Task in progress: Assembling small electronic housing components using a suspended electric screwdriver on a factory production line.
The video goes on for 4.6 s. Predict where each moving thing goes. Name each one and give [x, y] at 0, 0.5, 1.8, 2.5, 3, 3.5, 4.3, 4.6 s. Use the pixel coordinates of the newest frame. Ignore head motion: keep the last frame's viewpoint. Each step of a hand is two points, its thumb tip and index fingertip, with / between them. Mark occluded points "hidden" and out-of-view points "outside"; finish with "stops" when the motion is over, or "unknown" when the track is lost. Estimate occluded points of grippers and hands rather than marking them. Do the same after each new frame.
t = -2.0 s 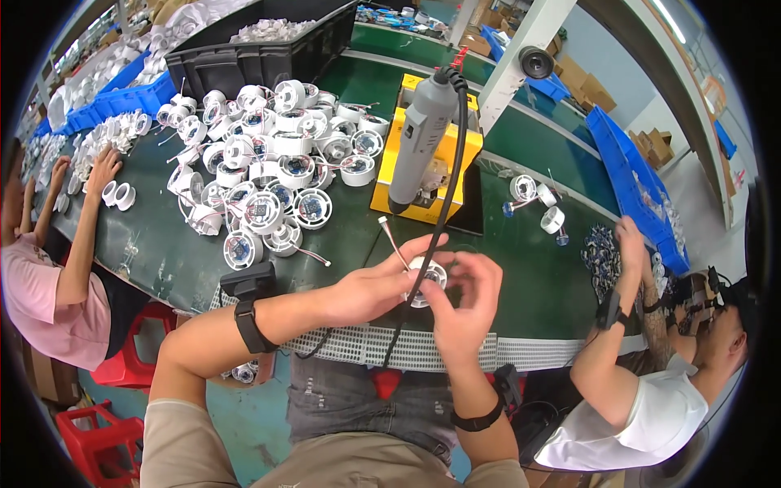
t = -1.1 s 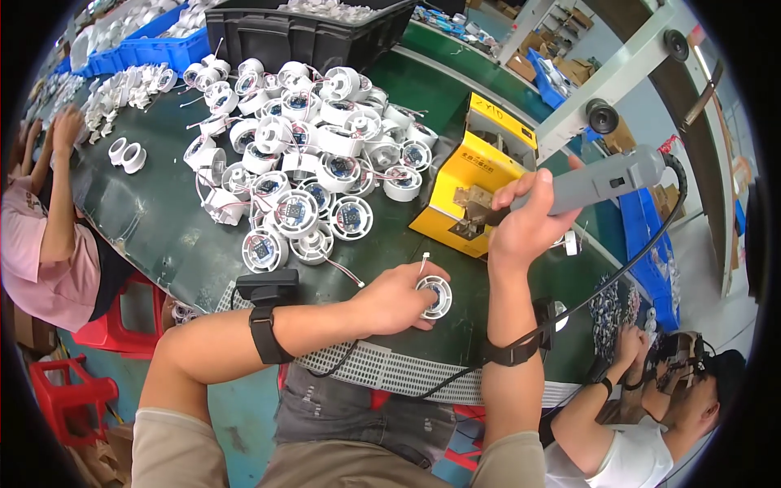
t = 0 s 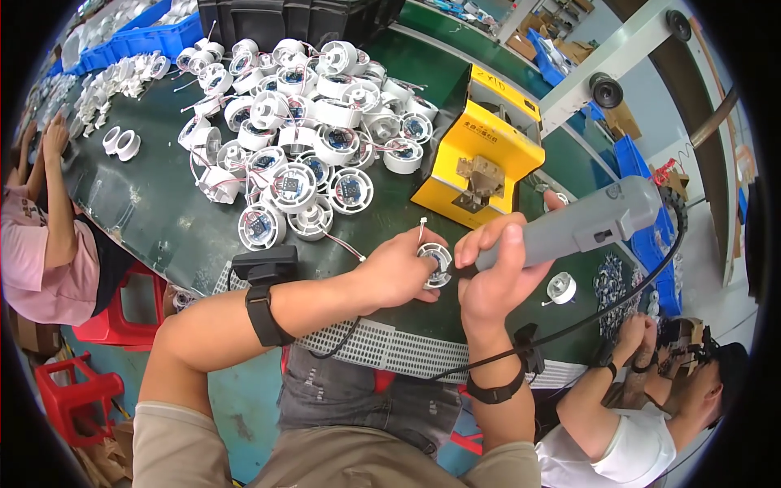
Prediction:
gray electric screwdriver: [567, 229] [555, 229] [490, 146] stops
white round housing with wired board: [561, 288] [561, 288] [460, 276] [452, 291] [449, 299] [459, 294] [452, 287] [455, 280]
left hand: [438, 256]/[442, 251] [439, 257]/[444, 249] [461, 295]/[465, 261] [455, 251]/[466, 278] [457, 261]/[472, 271] [462, 267]/[483, 265] [467, 258]/[488, 254] [468, 290]/[470, 252]
right hand: [512, 223]/[547, 187] [485, 233]/[516, 200] [469, 301]/[459, 284] [463, 312]/[468, 318] [457, 301]/[460, 300] [478, 307]/[470, 290] [455, 293]/[485, 267] [460, 286]/[471, 262]

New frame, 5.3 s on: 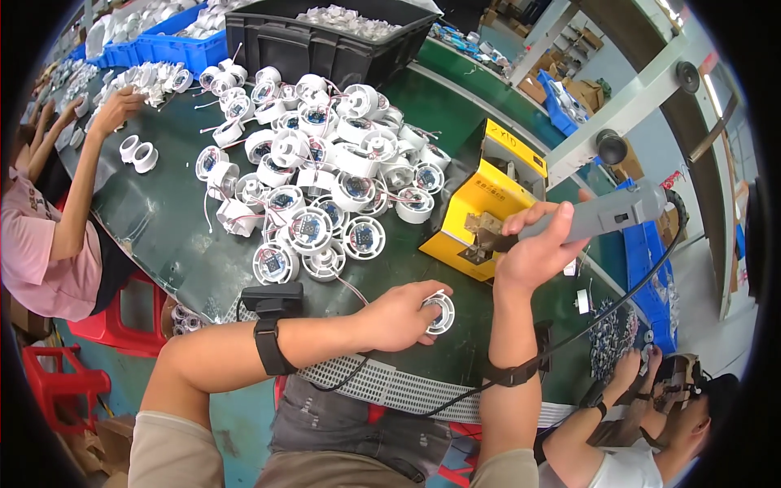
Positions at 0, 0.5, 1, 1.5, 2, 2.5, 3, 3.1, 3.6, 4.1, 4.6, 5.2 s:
gray electric screwdriver: [588, 218] [588, 215] [577, 205] [588, 213] [585, 209] [583, 240] [559, 278] [556, 278] [537, 272] [454, 168] stops
white round housing with wired board: [437, 314] [438, 314] [437, 311] [437, 310] [437, 311] [437, 304] [435, 303] [435, 303] [427, 298] hidden hidden hidden
white round housing with wired board: [583, 301] [583, 301] [583, 301] [583, 301] [583, 301] [583, 301] [583, 301] [583, 301] [583, 301] [568, 296] [473, 348] [454, 332]
left hand: [438, 309]/[448, 296] [437, 310]/[447, 297] [436, 307]/[446, 295] [437, 307]/[446, 296] [438, 307]/[446, 296] [438, 299]/[446, 290] [438, 297]/[445, 291] [437, 297]/[445, 290] [436, 295]/[443, 287] [373, 196]/[378, 137] [475, 330]/[483, 322] [460, 290]/[468, 316]
right hand: [567, 205]/[580, 188] [567, 201]/[574, 185] [550, 198]/[558, 184] [562, 200]/[571, 187] [563, 198]/[571, 184] [552, 233]/[561, 213] [528, 278]/[539, 244] [527, 276]/[537, 244] [499, 286]/[509, 251] [552, 297]/[568, 293] [502, 348]/[502, 328] [474, 349]/[472, 358]

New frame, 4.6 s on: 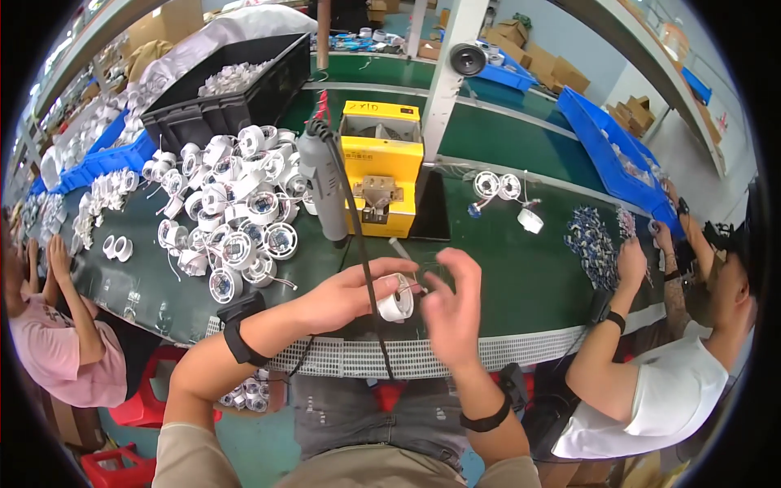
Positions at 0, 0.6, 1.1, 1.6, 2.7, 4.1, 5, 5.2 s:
gray electric screwdriver: [323, 183] [323, 183] [323, 183] [323, 183] [323, 183] [477, 196] [424, 204] [363, 165]
white round housing with wired board: [394, 298] [376, 290] [383, 293] [388, 280] [401, 296] [383, 274] [367, 277] hidden
left hand: [396, 281]/[415, 273] [372, 251]/[398, 274] [378, 255]/[406, 276] [379, 255]/[402, 250] [401, 296]/[408, 261] [378, 268]/[383, 261] [368, 264]/[376, 252] [286, 211]/[255, 169]
right hand: [430, 290]/[429, 272] [412, 301]/[416, 310] [403, 306]/[406, 317] [420, 303]/[425, 285] [415, 286]/[419, 261] [425, 198]/[431, 170] [397, 224]/[405, 194] [510, 217]/[527, 202]

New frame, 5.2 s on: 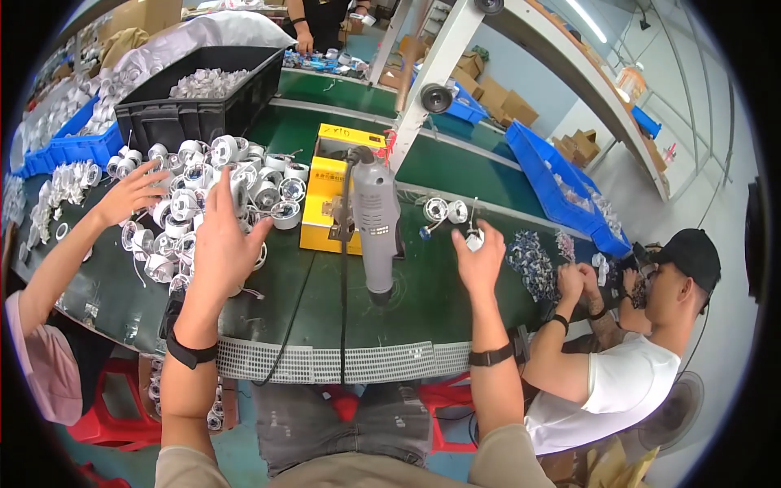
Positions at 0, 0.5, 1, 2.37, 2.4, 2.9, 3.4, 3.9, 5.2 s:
gray electric screwdriver: [376, 226] [376, 226] [376, 226] [376, 226] [376, 226] [376, 226] [442, 162] hidden [422, 214]
white round housing with wired board: [475, 240] [362, 317] [344, 308] [353, 298] [354, 299] [343, 300] [340, 287] stops
left hand: [258, 222]/[234, 178] [360, 303]/[373, 290] [345, 278]/[357, 292] [347, 283]/[364, 274] [348, 283]/[365, 273] [351, 298]/[354, 281] [337, 282]/[343, 274] [335, 281]/[341, 274] [332, 278]/[339, 271]
right hand: [457, 238]/[473, 225] [363, 333]/[380, 313] [376, 303]/[367, 309] [357, 307]/[364, 297] [358, 306]/[366, 295] [351, 269]/[372, 233] [381, 160]/[400, 140] unknown

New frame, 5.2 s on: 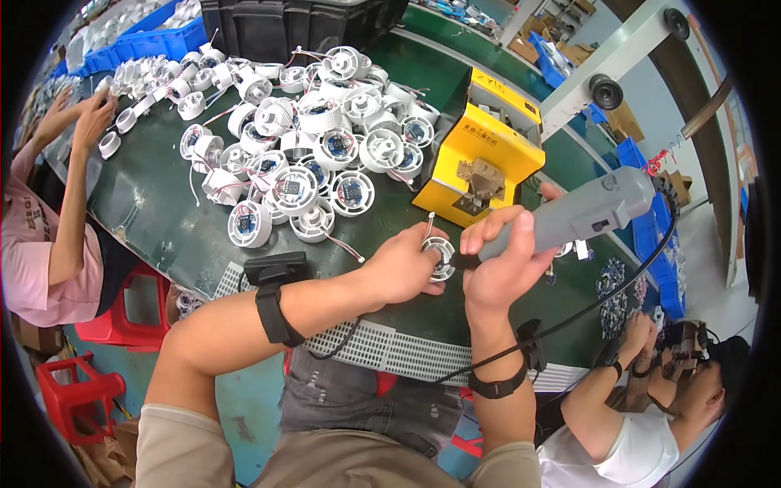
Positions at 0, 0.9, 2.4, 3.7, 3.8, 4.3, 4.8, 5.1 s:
gray electric screwdriver: [567, 218] [482, 141] [482, 141] [482, 141] [482, 141] [600, 160] [591, 153] [589, 151]
white round housing with wired board: [437, 259] [345, 119] hidden [334, 155] stops
white round housing with wired board: [564, 248] [554, 235] [441, 295] [450, 286] [439, 279] [440, 277] [439, 273] [437, 270]
left hand: [436, 250]/[443, 242] [364, 138]/[332, 83] [452, 266]/[463, 274] [465, 294]/[475, 264] [456, 283]/[461, 264] [445, 270]/[448, 262] [442, 265]/[445, 256] [441, 263]/[442, 253]
right hand: [528, 210]/[543, 181] [554, 238]/[569, 235] [464, 307]/[475, 298] [480, 284]/[493, 266] [483, 254]/[518, 227] [565, 146]/[579, 130] [552, 140]/[562, 125] [553, 139]/[561, 123]

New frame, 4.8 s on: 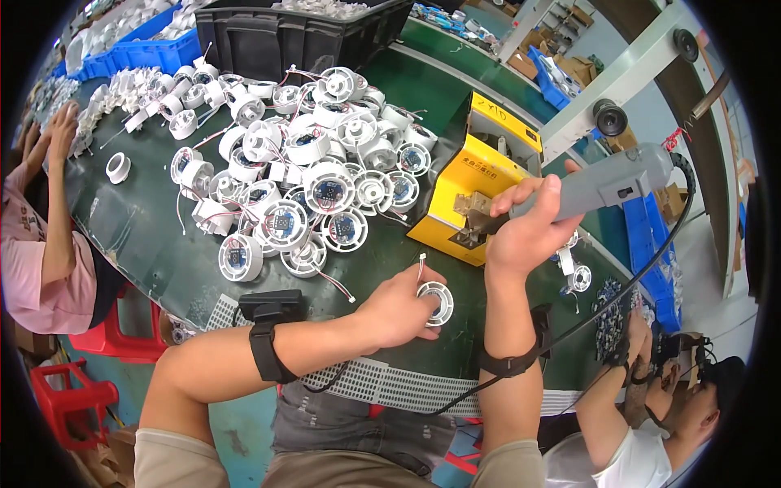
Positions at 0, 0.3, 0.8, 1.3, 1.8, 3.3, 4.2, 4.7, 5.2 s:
gray electric screwdriver: [593, 187] [590, 185] [579, 250] [559, 258] [535, 253] [485, 179] stops
white round housing with wired board: [433, 304] [431, 301] [429, 290] [428, 291] [409, 264] hidden hidden hidden hidden
white round housing with wired board: [580, 278] [580, 278] [580, 278] [580, 278] [580, 278] [429, 318] [439, 304] [437, 309] [440, 318]
left hand: [437, 299]/[439, 288] [435, 296]/[437, 285] [434, 286]/[434, 274] [433, 284]/[435, 275] [397, 251]/[398, 218] [450, 295]/[461, 313] [453, 304]/[470, 289] [459, 319]/[483, 276] [458, 326]/[493, 288]
right hand: [554, 177]/[564, 158] [555, 176]/[564, 156] [549, 244]/[556, 210] [517, 262]/[525, 224] [544, 276]/[534, 236] [450, 359]/[459, 363] [466, 344]/[472, 324] [468, 328]/[475, 320] [467, 332]/[475, 328]

